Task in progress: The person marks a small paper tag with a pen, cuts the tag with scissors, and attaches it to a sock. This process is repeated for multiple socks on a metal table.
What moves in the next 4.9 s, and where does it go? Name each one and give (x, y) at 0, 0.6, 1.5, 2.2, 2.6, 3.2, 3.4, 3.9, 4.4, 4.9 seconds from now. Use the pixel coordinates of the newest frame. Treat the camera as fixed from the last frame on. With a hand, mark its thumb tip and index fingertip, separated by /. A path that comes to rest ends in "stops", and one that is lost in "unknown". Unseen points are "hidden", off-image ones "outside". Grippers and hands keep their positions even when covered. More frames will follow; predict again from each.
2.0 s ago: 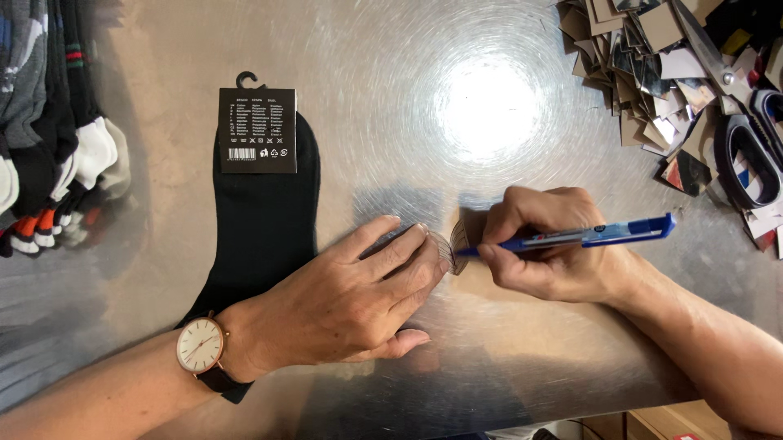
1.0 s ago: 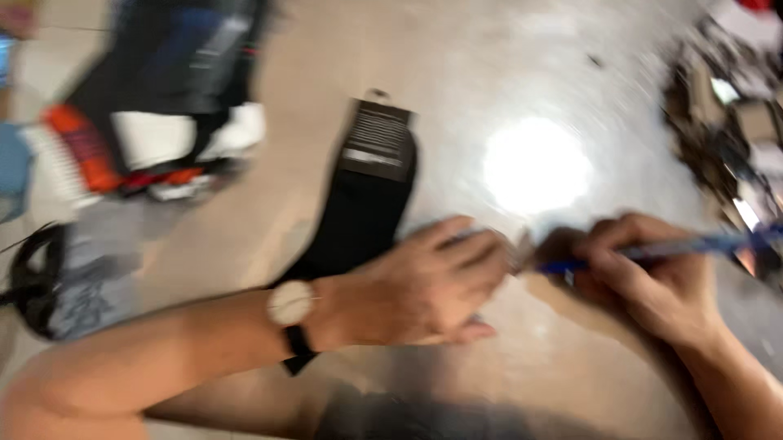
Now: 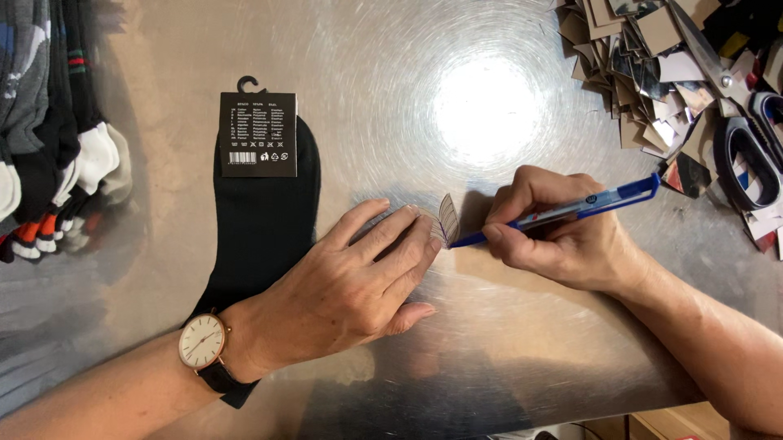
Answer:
blue ballpoint pen: (557, 214) (555, 211) (558, 213) (553, 214) (557, 214) (557, 211) (557, 216) (564, 220) (562, 139) (567, 338)
small paper tag: (447, 221) (443, 221) (447, 223) (447, 226) (448, 225) (447, 224) (446, 224) (451, 225) (462, 240) (464, 392)
left hand: (431, 316)/(431, 251) (431, 313)/(427, 249) (430, 315)/(431, 249) (429, 316)/(431, 251) (430, 318)/(433, 251) (432, 316)/(432, 253) (431, 313)/(429, 253) (431, 316)/(434, 251) (435, 320)/(446, 260) (321, 237)/(286, 222)
right hand: (491, 236)/(509, 232) (490, 227)/(504, 220) (490, 223)/(503, 223) (494, 218)/(505, 219) (494, 219)/(503, 217) (492, 218)/(503, 219) (491, 223)/(505, 223) (496, 237)/(515, 240) (542, 219)/(546, 208) outside/(472, 417)

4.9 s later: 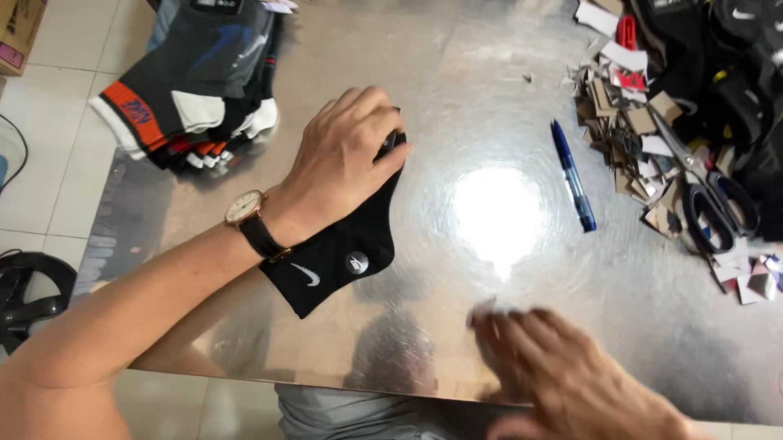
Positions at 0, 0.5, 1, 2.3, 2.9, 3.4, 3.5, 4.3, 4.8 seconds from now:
small paper tag: (485, 310) (492, 259) (420, 143) (406, 130) (405, 131) (407, 138) (407, 138) hidden hidden
black Nike sock pair with header card: (358, 225) (358, 225) (358, 225) (358, 225) (358, 225) (358, 225) (358, 225) (358, 190) (219, 41)
left hand: (410, 154)/(394, 138) (379, 156)/(362, 159) (369, 151)/(357, 157) (381, 159)/(368, 152) (379, 156)/(366, 150) (388, 175)/(363, 160) (390, 178)/(362, 164) (359, 127)/(342, 99) (153, 105)/(164, 92)
right hand: (499, 422)/(490, 325) (509, 283)/(484, 268) (427, 164)/(415, 157) (416, 161)/(397, 145) (409, 158)/(398, 145) (427, 107)/(426, 96) (407, 108)/(409, 87) (402, 105)/(410, 76) outside

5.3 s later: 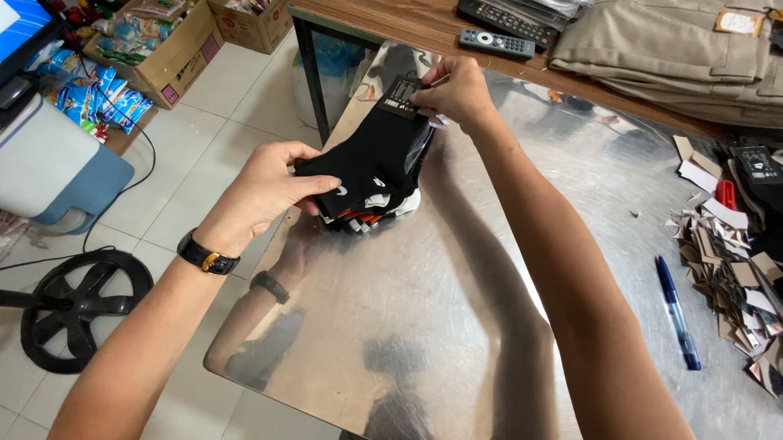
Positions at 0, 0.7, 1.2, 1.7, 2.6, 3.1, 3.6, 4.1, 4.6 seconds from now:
black Nike sock pair with header card: (373, 149) (352, 150) stops
black Nike sock pair with header card: hidden hidden outside outside (606, 342) (520, 343) (529, 345) (530, 356) (508, 329)
left hand: (332, 185)/(328, 170) (508, 388)/(516, 342) unknown
right hand: (415, 97)/(430, 87) outside outside outside (700, 364)/(684, 351) (559, 433)/outside outside/(535, 430) outside/(544, 422) (749, 316)/(753, 307)

